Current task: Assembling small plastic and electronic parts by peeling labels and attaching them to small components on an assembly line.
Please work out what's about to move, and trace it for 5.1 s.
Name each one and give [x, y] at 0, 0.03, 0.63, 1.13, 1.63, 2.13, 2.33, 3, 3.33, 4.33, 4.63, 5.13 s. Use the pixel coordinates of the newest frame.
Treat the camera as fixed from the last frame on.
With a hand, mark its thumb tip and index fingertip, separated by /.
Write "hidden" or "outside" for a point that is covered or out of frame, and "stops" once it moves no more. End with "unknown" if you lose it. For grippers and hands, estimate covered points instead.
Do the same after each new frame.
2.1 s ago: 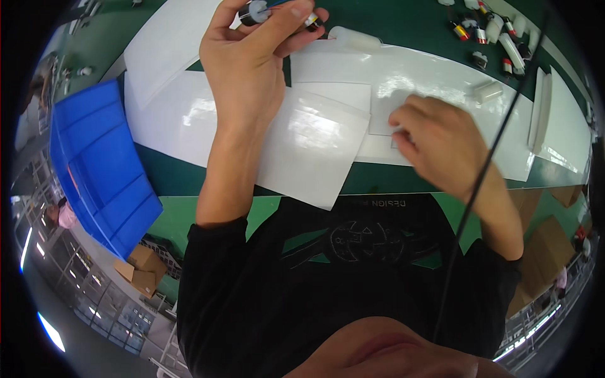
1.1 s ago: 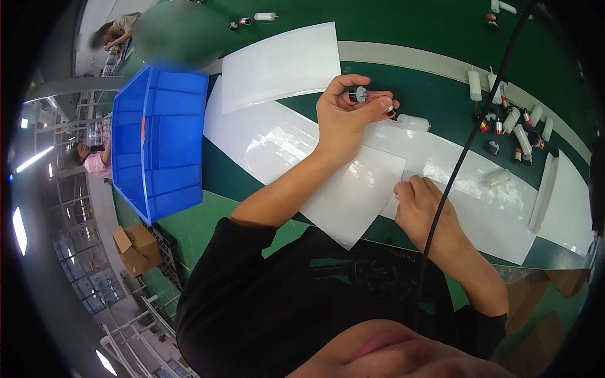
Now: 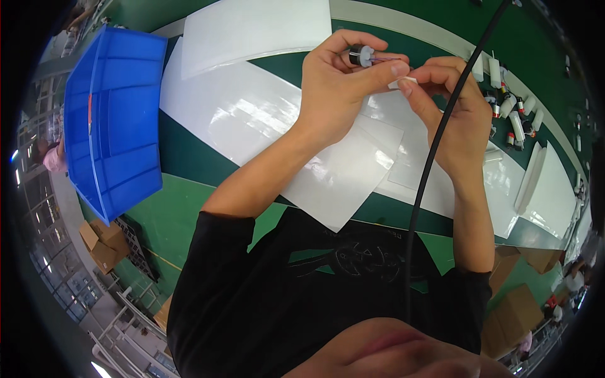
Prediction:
wired battery assembly with white cylinder: [386, 62] [388, 61] [418, 119] outside outside stops
wired battery assembly with white cylinder: hidden hidden hidden outside outside [329, 18] [339, 13] [372, 32] [367, 36] [382, 73] [385, 74] [380, 70]
small white adhesive label: [402, 83] [403, 83] [407, 129] hidden hidden hidden hidden hidden hidden hidden hidden hidden
left hand: [397, 71]/[383, 41] [399, 73]/[385, 41] [397, 130]/[413, 70] [285, 2]/[251, 0] [370, 44]/outside [343, 22]/outside [329, 15]/outside [360, 45]/[358, 11] [367, 50]/[360, 25] [358, 39]/[346, 27] [373, 65]/[361, 52] [402, 74]/[379, 58]
right hand: [405, 87]/[413, 76] [407, 86]/[416, 75] [417, 130]/[409, 101] outside outside [373, 28]/outside [359, 88]/[374, 28] [387, 88]/[394, 54] [383, 91]/[382, 55] [418, 154]/[426, 146] [408, 197]/[410, 190] [403, 190]/[408, 182]

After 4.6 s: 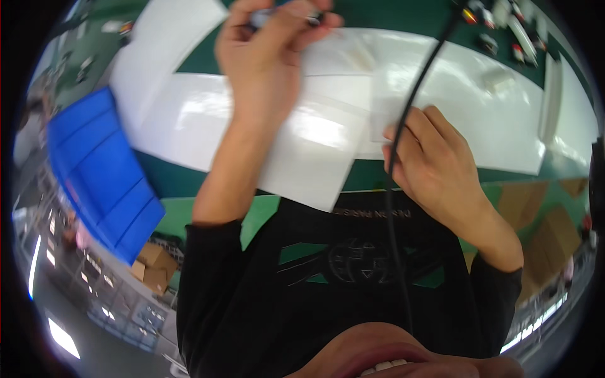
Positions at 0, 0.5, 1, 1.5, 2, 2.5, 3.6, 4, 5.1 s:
wired battery assembly with white cylinder: [314, 17] [311, 14] [314, 13] [338, 17] [328, 20] [294, 6] [343, 28] [368, 39] [158, 6]
small white adhesive label: hidden hidden hidden [382, 153] [374, 67] outside [363, 41] [393, 45] hidden
left hand: [299, 12]/[278, 3] [342, 7]/outside [348, 1]/outside [321, 9]/outside [324, 14]/outside [292, 1]/outside [332, 36]/[333, 23] [369, 70]/[361, 28] outside
right hand: [405, 154]/[405, 145] [400, 143]/[401, 134] [399, 141]/[401, 135] [393, 160]/[390, 153] [383, 77]/[379, 48] [410, 11]/outside [371, 53]/outside [396, 57]/[405, 10] [364, 45]/[356, 27]

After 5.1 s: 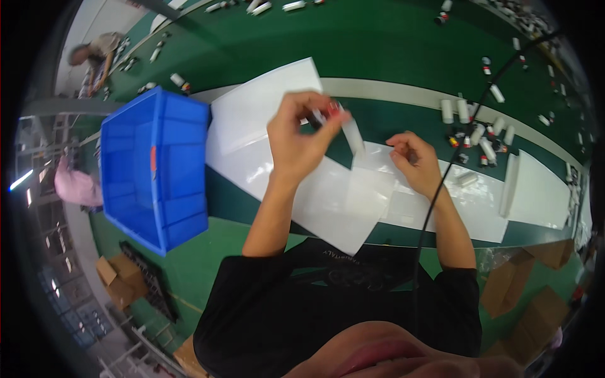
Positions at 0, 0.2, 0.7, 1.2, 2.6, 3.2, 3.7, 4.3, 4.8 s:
wired battery assembly with white cylinder: [334, 112] [257, 62] hidden hidden hidden hidden hidden hidden hidden
wired battery assembly with white cylinder: hidden hidden [300, 2] [364, 76] [387, 136] [385, 143] [371, 143] [361, 139] [385, 140]
left hand: [342, 115]/[323, 100] [267, 68]/[261, 51] [303, 10]/outside [359, 66]/[367, 61] [382, 143]/[384, 126] [374, 133]/[380, 128] [361, 134]/[366, 128] [359, 131]/[361, 127] [384, 135]/[387, 133]
right hand: [392, 156]/[390, 145] [379, 172]/[380, 164] [372, 182]/[376, 170] [399, 168]/[431, 123] [394, 158]/[397, 144] [396, 160]/[401, 142] [406, 231]/[408, 227] [397, 223]/[403, 220] [420, 208]/[417, 201]

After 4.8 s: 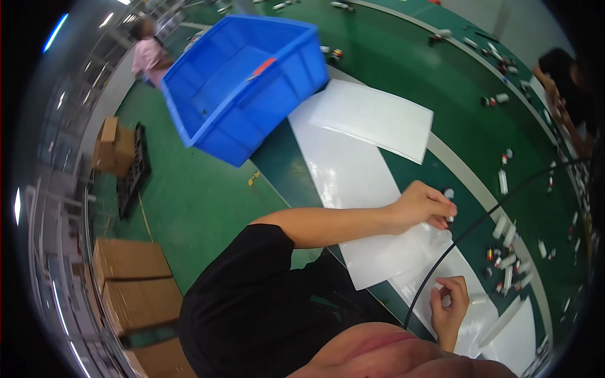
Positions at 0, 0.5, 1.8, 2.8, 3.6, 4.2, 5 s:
wired battery assembly with white cylinder: [449, 215] [451, 184] [457, 213] [451, 161] [383, 101] [392, 106] [392, 106]
wired battery assembly with white cylinder: hidden hidden hidden hidden [453, 184] [455, 208] [456, 208]
small white adhesive label: [439, 285] [336, 272] [457, 220] [458, 166] hidden hidden hidden
left hand: [452, 210]/[453, 212] [454, 183]/[454, 184] [446, 223]/[458, 206] [446, 163]/[444, 150] [411, 129]/[406, 105] [454, 207]/[464, 202] [452, 208]/[459, 196]
right hand: [434, 291]/[437, 283] [345, 272]/[345, 265] [456, 227]/[484, 203] [467, 170]/[471, 158] [465, 194]/[455, 183] [440, 246]/[457, 230] [449, 233]/[462, 223]

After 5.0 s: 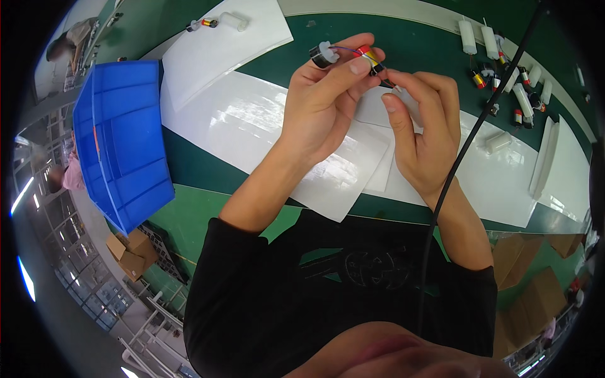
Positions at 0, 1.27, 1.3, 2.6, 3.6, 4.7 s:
wired battery assembly with white cylinder: [369, 60] [348, 76] [349, 77] [365, 152] [359, 153] [361, 99]
small white adhesive label: hidden hidden hidden hidden [413, 123] [365, 92]
left hand: [359, 64]/[364, 39] [336, 63]/[343, 36] [340, 68]/[346, 39] [371, 156]/[379, 124] [362, 149]/[371, 115] [349, 72]/[357, 57]
right hand: [387, 98]/[393, 73] [395, 128]/[399, 125] [395, 130]/[400, 126] [397, 150]/[395, 140] [408, 133]/[415, 129] [365, 104]/[376, 89]

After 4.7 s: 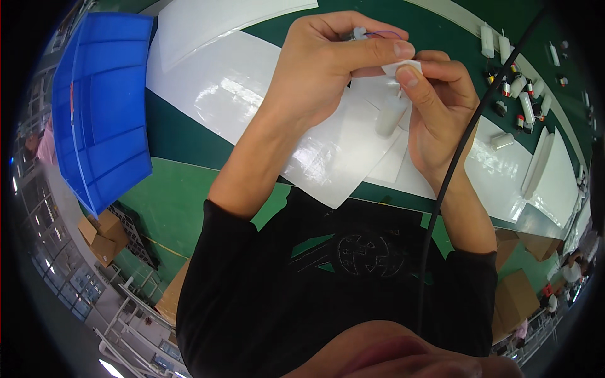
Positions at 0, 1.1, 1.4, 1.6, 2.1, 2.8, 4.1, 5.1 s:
wired battery assembly with white cylinder: [397, 74] [439, 107] [346, 9] hidden hidden hidden hidden hidden
wired battery assembly with white cylinder: hidden hidden hidden hidden outside [422, 38] [397, 41] [399, 51]
small white adhesive label: [403, 68] [439, 114] hidden hidden hidden hidden hidden hidden
left hand: [391, 44]/[398, 33] [429, 141]/[442, 58] [340, 22]/outside unknown
right hand: [403, 79]/[414, 67] [454, 109]/[434, 73] [412, 108]/[412, 84] [384, 116]/[376, 107] [383, 123]/[377, 108] [482, 56]/[418, 34] [407, 72]/[417, 42] [429, 60]/[436, 58]

